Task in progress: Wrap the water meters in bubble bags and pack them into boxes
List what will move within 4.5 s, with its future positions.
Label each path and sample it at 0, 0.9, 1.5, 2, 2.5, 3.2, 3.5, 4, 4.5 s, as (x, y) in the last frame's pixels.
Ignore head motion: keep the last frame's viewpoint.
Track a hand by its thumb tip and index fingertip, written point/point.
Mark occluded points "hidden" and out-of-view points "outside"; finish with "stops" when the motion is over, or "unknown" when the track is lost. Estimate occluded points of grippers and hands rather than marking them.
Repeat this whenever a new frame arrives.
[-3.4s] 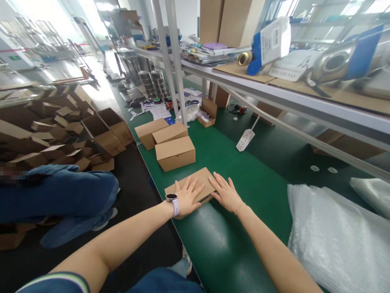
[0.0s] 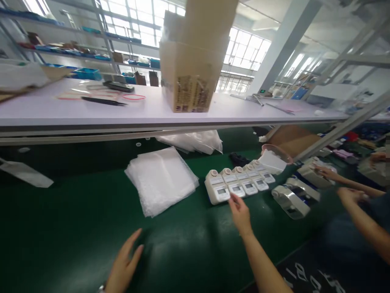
white and blue water meter: (216, 187) (219, 190) (182, 203) (154, 224) outside (115, 268) (126, 261) (96, 285) outside
white and blue water meter: (232, 184) (233, 182) (202, 199) (176, 219) (125, 285) (135, 274) stops
white and blue water meter: (245, 181) (247, 179) (220, 196) (197, 214) (157, 266) (167, 260) stops
white and blue water meter: (256, 177) (260, 175) (236, 190) (215, 208) (182, 250) (193, 247) (195, 248) (193, 252) (193, 252)
white and blue water meter: (265, 173) (272, 170) (249, 186) (230, 203) (201, 236) (215, 242) (215, 245) (217, 245) (213, 254)
left hand: (145, 243)/(145, 230) (217, 183)/(209, 184) (181, 191)/(180, 192) (155, 209)/(154, 209) (85, 285)/(87, 285) (102, 268)/(96, 281) (102, 284)/(76, 278) outside/(68, 283) outside/(69, 287)
right hand: (231, 200)/(231, 194) (265, 177)/(261, 178) (246, 189)/(243, 188) (232, 202)/(229, 198) (210, 235)/(211, 227) (219, 232)/(217, 225) (222, 232)/(218, 225) (220, 235)/(220, 220) outside/(134, 280)

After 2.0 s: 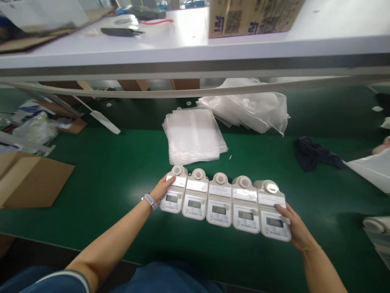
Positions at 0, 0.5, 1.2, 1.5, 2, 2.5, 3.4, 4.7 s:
white and blue water meter: (174, 190) (123, 218) (139, 211) (145, 211) (132, 212) (124, 214) (112, 232) (126, 251)
white and blue water meter: (196, 195) (146, 223) (156, 220) (157, 219) (152, 221) stops
white and blue water meter: (219, 201) (170, 225) (180, 225) (181, 225) (176, 226) stops
white and blue water meter: (246, 206) (193, 226) (206, 228) (209, 231) (203, 233) stops
white and blue water meter: (273, 212) (217, 226) (233, 237) (233, 239) (234, 242) (226, 251) (226, 251) (239, 260)
left hand: (177, 177)/(178, 176) (125, 209)/(130, 207) (137, 203)/(135, 208) (135, 214)/(123, 201) (123, 215)/(119, 201) (121, 234)/(119, 204) (114, 237)/(131, 217) (200, 266)/(203, 237)
right hand: (275, 206)/(272, 197) (229, 227)/(234, 217) (242, 231)/(243, 219) (246, 232)/(243, 220) (242, 238)/(248, 219) (152, 258)/(149, 227) (174, 262)/(169, 231) outside/(234, 267)

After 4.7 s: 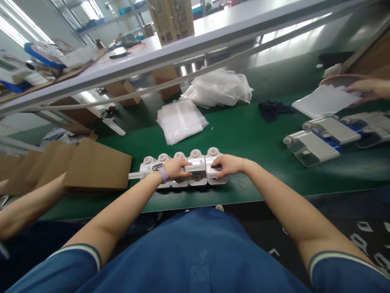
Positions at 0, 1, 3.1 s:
white and blue water meter: (147, 170) (147, 170) (138, 169)
left hand: (191, 174)/(193, 165) (191, 195)/(194, 173) (138, 173)/(134, 168)
right hand: (216, 179)/(212, 171) (209, 187)/(206, 169) (211, 167)/(223, 160)

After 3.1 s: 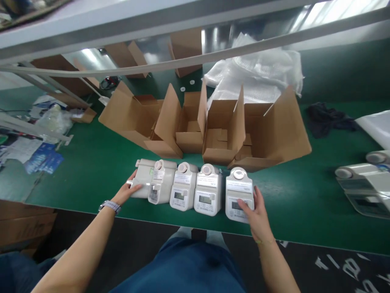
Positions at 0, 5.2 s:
white and blue water meter: (142, 178) (158, 189)
left hand: (143, 183)/(137, 171) (67, 185)/(74, 178)
right hand: (241, 199)/(255, 187) (152, 199)/(172, 181)

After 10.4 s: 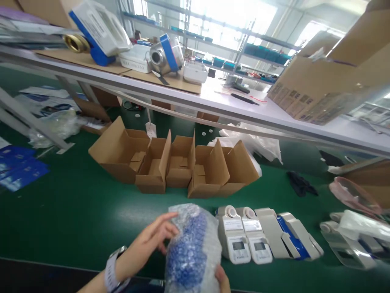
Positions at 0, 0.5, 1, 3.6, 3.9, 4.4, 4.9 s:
white and blue water meter: (190, 252) (188, 222) (186, 194) (99, 206) stops
white and blue water meter: (235, 236) hidden hidden (227, 235) (226, 235) (229, 232) (232, 230)
clear bubble bag: (193, 247) (189, 224) (186, 201) (79, 226) stops
small brown cardboard box: (207, 173) (196, 192) outside (71, 207) stops
clear bubble bag: hidden hidden hidden hidden hidden (245, 157) (256, 171)
left hand: (169, 230)/(178, 215) (170, 213)/(176, 213) outside/(75, 259) (230, 213)/(234, 201) (301, 191)/(295, 177) (248, 178)/(253, 164) (258, 193)/(260, 185)

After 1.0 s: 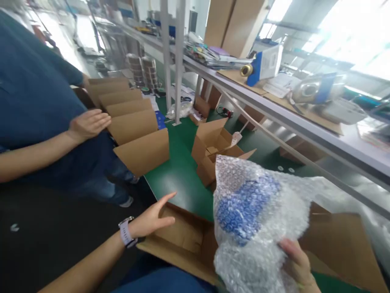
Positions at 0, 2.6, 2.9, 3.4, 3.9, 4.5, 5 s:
white and blue water meter: (253, 213) (187, 170) stops
white and blue water meter: hidden outside (273, 292) outside outside outside outside
clear bubble bag: (257, 220) (179, 175) stops
small brown cardboard box: (183, 242) (178, 161) stops
clear bubble bag: hidden hidden hidden (344, 236) (362, 271) outside (275, 274)
left hand: (172, 214)/(177, 192) (302, 279)/(314, 272) outside (331, 266)/(354, 256) outside outside (245, 267)/(238, 260)
right hand: (274, 236)/(269, 233) outside outside/(273, 289) unknown

